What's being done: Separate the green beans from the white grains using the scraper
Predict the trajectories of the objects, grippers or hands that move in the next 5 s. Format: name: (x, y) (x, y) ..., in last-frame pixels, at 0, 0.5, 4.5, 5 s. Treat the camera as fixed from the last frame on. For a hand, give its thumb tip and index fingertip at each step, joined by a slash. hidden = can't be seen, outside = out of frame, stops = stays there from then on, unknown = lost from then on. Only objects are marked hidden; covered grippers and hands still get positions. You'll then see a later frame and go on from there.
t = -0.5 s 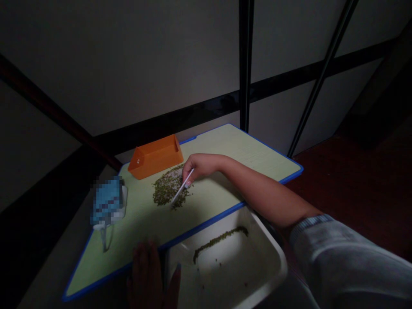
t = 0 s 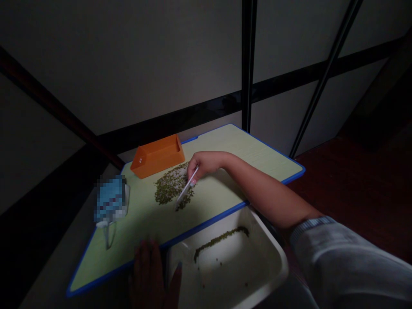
right hand: (193, 185)/(191, 184) (188, 179)/(190, 177) (179, 180)/(185, 180) (182, 180)/(186, 180)

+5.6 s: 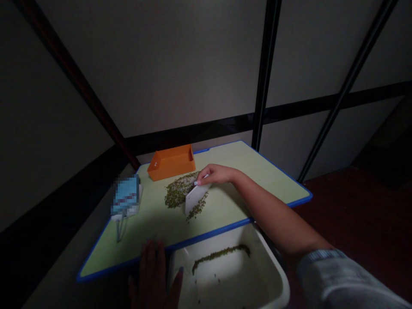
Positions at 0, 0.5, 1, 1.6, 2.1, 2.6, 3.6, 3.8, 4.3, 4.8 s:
white plastic scraper: (196, 196) (198, 197) (199, 197) (192, 196) (194, 203) (199, 201) (199, 201) (199, 201) (200, 187) (203, 184)
right hand: (196, 188)/(199, 188) (197, 189)/(201, 189) (201, 193)/(201, 189) (194, 191)/(197, 188) (196, 198)/(198, 194) (196, 198)/(205, 193) (201, 194)/(205, 189) (201, 196)/(201, 191) (199, 182)/(206, 178) (200, 180)/(208, 176)

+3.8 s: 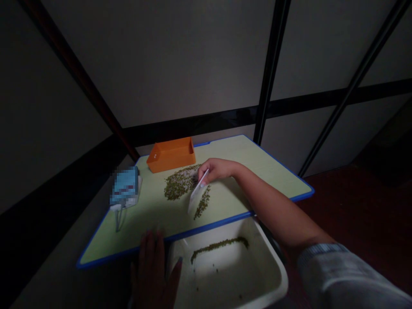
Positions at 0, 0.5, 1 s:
white plastic scraper: (198, 193) (200, 180) (203, 177)
right hand: (201, 189)/(201, 183) (199, 174)/(206, 171) (200, 173)/(209, 169)

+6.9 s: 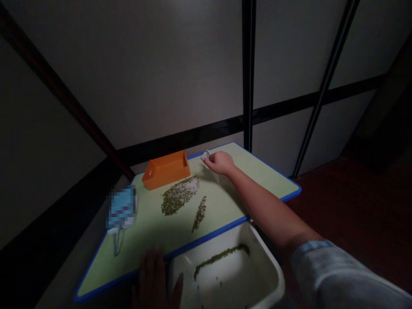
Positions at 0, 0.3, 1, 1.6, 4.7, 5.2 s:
white plastic scraper: (214, 167) (214, 167) (215, 166) (215, 167) (213, 190) (209, 181)
right hand: (201, 158)/(212, 167) (202, 158)/(212, 167) (204, 156)/(212, 165) (205, 157)/(212, 165) (200, 177)/(216, 177) (200, 168)/(217, 170)

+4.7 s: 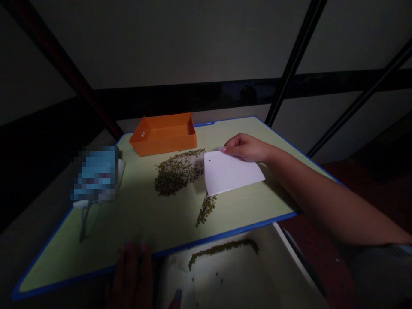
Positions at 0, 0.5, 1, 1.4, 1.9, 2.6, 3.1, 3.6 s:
white plastic scraper: (230, 173) (226, 159) (227, 163) (226, 190) (226, 189) (225, 187) (230, 179) (225, 189)
right hand: (216, 151)/(237, 156) (217, 138)/(240, 147) (216, 141)/(240, 150) (209, 174)/(235, 171) (209, 172)/(233, 170) (210, 168)/(233, 169) (214, 160)/(238, 162) (208, 171)/(234, 170)

